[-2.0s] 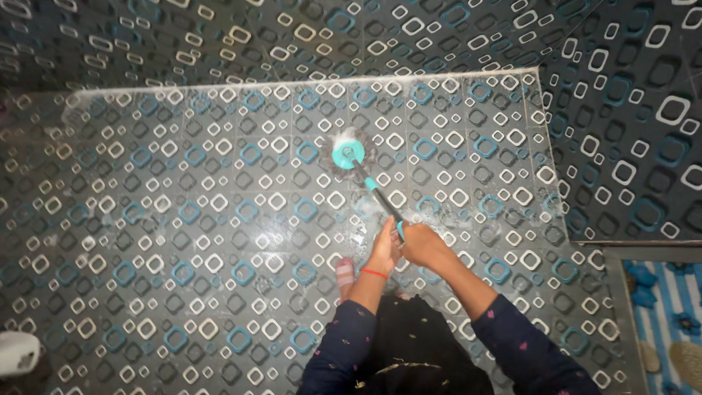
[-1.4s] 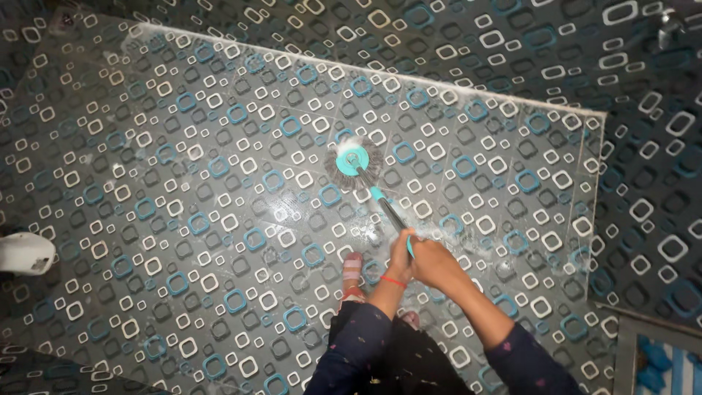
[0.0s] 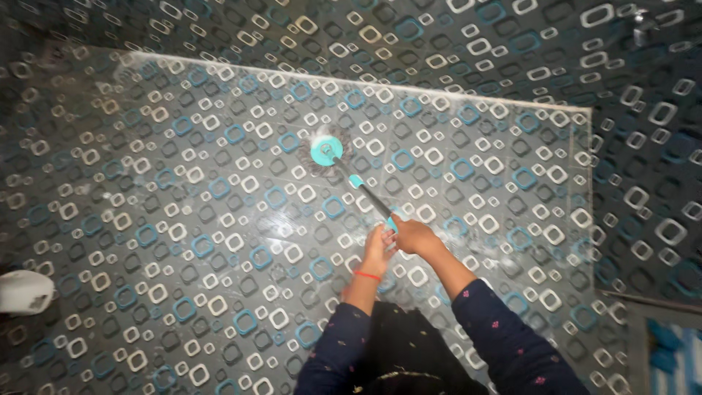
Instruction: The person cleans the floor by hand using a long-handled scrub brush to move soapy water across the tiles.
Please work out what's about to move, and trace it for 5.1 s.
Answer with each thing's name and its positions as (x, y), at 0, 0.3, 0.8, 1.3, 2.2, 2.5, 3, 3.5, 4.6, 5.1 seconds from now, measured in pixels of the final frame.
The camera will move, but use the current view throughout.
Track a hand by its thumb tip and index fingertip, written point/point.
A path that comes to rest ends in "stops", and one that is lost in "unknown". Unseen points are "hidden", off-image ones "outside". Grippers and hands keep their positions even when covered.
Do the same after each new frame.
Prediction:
teal and black long-handled scrub brush: (355, 181) (375, 218) (372, 212) (327, 147) (312, 143) (332, 185) (339, 212) (318, 174) (258, 121) (278, 176)
left hand: (380, 225)/(384, 224) (409, 249)/(415, 253) (391, 243)/(405, 239) (343, 204)/(354, 201) (333, 202)/(343, 200) (356, 223)/(369, 222) (364, 237)/(375, 242) (355, 192)/(361, 201) (281, 194)/(291, 193) (311, 207)/(323, 212)
right hand: (397, 247)/(394, 214) (422, 282)/(419, 257) (399, 255)/(408, 253) (350, 197)/(356, 187) (348, 194)/(349, 186) (364, 234)/(367, 228) (373, 258)/(374, 251) (359, 205)/(356, 196) (299, 178)/(293, 156) (312, 226)/(313, 212)

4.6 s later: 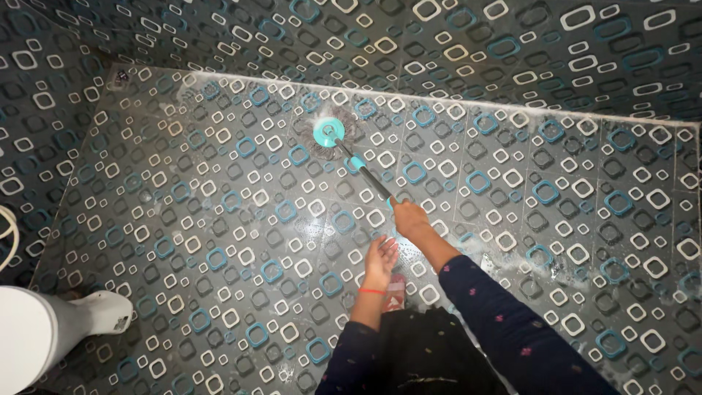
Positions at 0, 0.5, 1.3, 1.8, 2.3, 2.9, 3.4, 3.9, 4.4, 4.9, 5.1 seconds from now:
teal and black long-handled scrub brush: (356, 162) (386, 226) (388, 237) (327, 166) (318, 160) (365, 238) (362, 235) (315, 174) (313, 158) (357, 208) (379, 240)
left hand: (379, 238)/(386, 235) (417, 257)/(429, 261) (441, 265)/(444, 251) (362, 196)/(361, 198) (346, 197)/(345, 199) (410, 269)/(421, 262) (401, 264)/(413, 256) (342, 239)/(354, 233) (322, 234)/(334, 229) (383, 263)/(393, 259) (395, 279)/(410, 280)
right hand: (402, 224)/(393, 199) (436, 289)/(433, 272) (435, 297)/(425, 277) (389, 237)/(389, 217) (371, 244)/(371, 225) (407, 294)/(402, 283) (398, 288)/(397, 284) (345, 216)/(348, 211) (356, 201)/(350, 192) (401, 256)/(395, 241) (418, 297)/(413, 279)

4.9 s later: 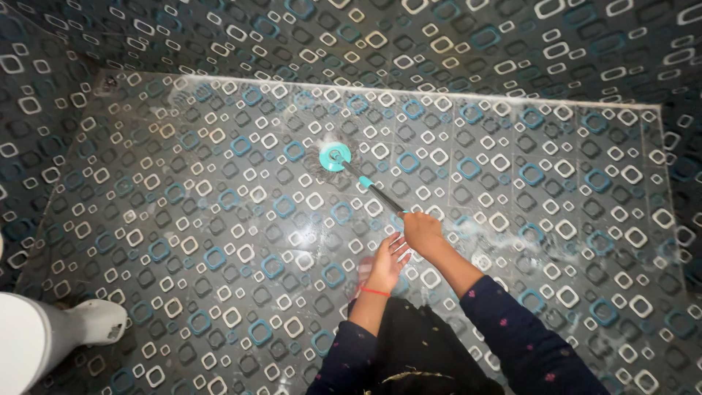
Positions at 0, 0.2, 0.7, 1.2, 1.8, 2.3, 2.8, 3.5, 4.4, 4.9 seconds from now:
teal and black long-handled scrub brush: (364, 182) (388, 209) (387, 221) (363, 149) (345, 108) (357, 161) (364, 219) (359, 153) (369, 157) (364, 213)
left hand: (390, 237)/(399, 234) (403, 251)/(417, 252) (399, 251)/(411, 256) (358, 202)/(371, 203) (340, 203)/(351, 203) (355, 224)/(366, 224) (363, 254)/(379, 262) (340, 220)/(351, 221) (353, 219)/(362, 219) (375, 247)/(384, 256)
right hand: (409, 225)/(402, 212) (429, 260)/(423, 245) (400, 289)/(405, 293) (370, 204)/(375, 210) (352, 140)/(359, 152) (361, 202)/(370, 218) (354, 268)/(362, 286) (349, 207)/(357, 214) (381, 219)/(381, 200) (364, 277)/(372, 263)

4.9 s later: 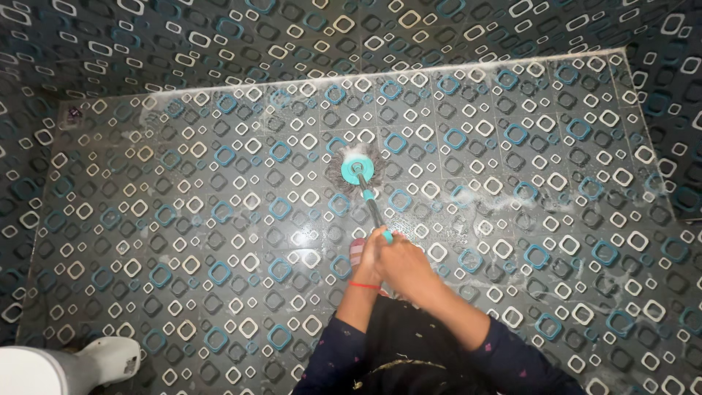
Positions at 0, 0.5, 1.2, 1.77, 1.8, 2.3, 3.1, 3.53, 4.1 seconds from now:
teal and black long-handled scrub brush: (367, 195) (361, 160) (345, 98) (366, 129) (369, 133) (393, 206) (397, 136) (386, 95) (413, 116)
left hand: (383, 228)/(394, 235) (374, 195)/(381, 197) (333, 183)/(344, 182) (353, 200)/(363, 198) (356, 202)/(366, 200) (393, 241)/(397, 250) (390, 199)/(397, 202) (369, 182)/(377, 182) (390, 197)/(398, 197)
right hand: (380, 256)/(385, 241) (374, 209)/(380, 207) (371, 145)/(370, 143) (392, 176)/(393, 176) (394, 181)/(396, 182) (400, 277)/(403, 264) (403, 198)/(405, 199) (403, 150)/(403, 142) (440, 161)/(437, 157)

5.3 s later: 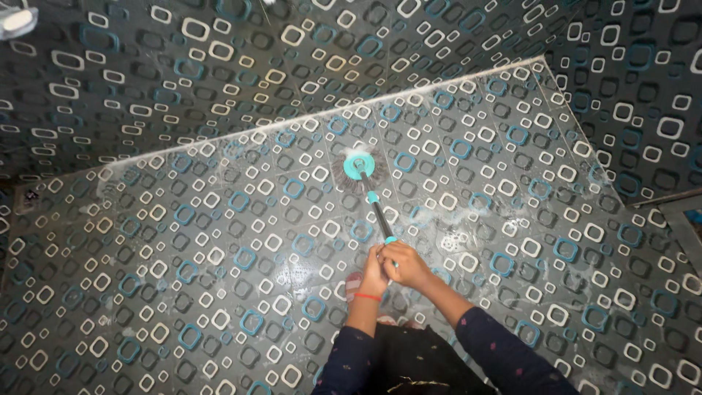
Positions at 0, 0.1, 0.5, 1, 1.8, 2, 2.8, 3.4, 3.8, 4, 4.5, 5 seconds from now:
teal and black long-handled scrub brush: (372, 197) (368, 183) (354, 137) (365, 149) (393, 228) (390, 219) (378, 138) (359, 140) (340, 184) (337, 213) (321, 245) (278, 198)
left hand: (376, 243)/(386, 244) (367, 240)/(377, 240) (333, 224)/(346, 223) (342, 233)/(353, 232) (397, 259)/(408, 268) (389, 249)/(400, 258) (360, 216)/(368, 215) (338, 213)/(347, 211) (346, 235)/(352, 233) (352, 251)/(358, 251) (350, 265)/(359, 264) (306, 247)/(317, 243)
right hand: (387, 260)/(384, 260) (381, 243)/(377, 244) (370, 187)/(370, 180) (395, 196)/(388, 188) (403, 286)/(407, 273) (397, 274)/(398, 264) (407, 186)/(407, 170) (375, 193)/(383, 190) (377, 243)/(382, 231) (381, 271)/(385, 263) (357, 289)/(358, 281) (321, 236)/(317, 222)

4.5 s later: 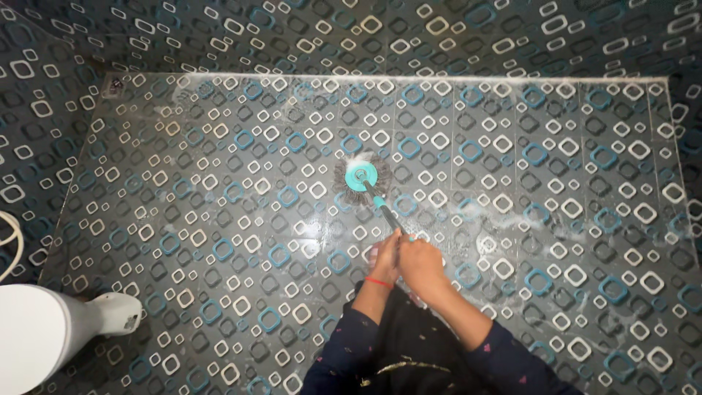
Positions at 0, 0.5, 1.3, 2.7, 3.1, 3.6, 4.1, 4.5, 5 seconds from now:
teal and black long-handled scrub brush: (378, 202) (349, 145) (321, 105) (313, 181) (306, 155) (281, 101) (282, 92) (309, 141) (322, 179)
left hand: (397, 230)/(406, 232) (359, 201)/(369, 201) (304, 178)/(315, 178) (337, 211)/(341, 217) (333, 180)/(335, 189) (302, 162)/(312, 162) (295, 169)/(302, 169) (320, 180)/(330, 185) (344, 213)/(347, 221)
right hand: (406, 251)/(409, 244) (379, 193)/(379, 180) (347, 151)/(346, 141) (316, 226)/(314, 231) (305, 182)/(307, 191) (288, 135)/(290, 139) (297, 118)/(299, 139) (302, 167)/(302, 185) (300, 230)/(302, 239)

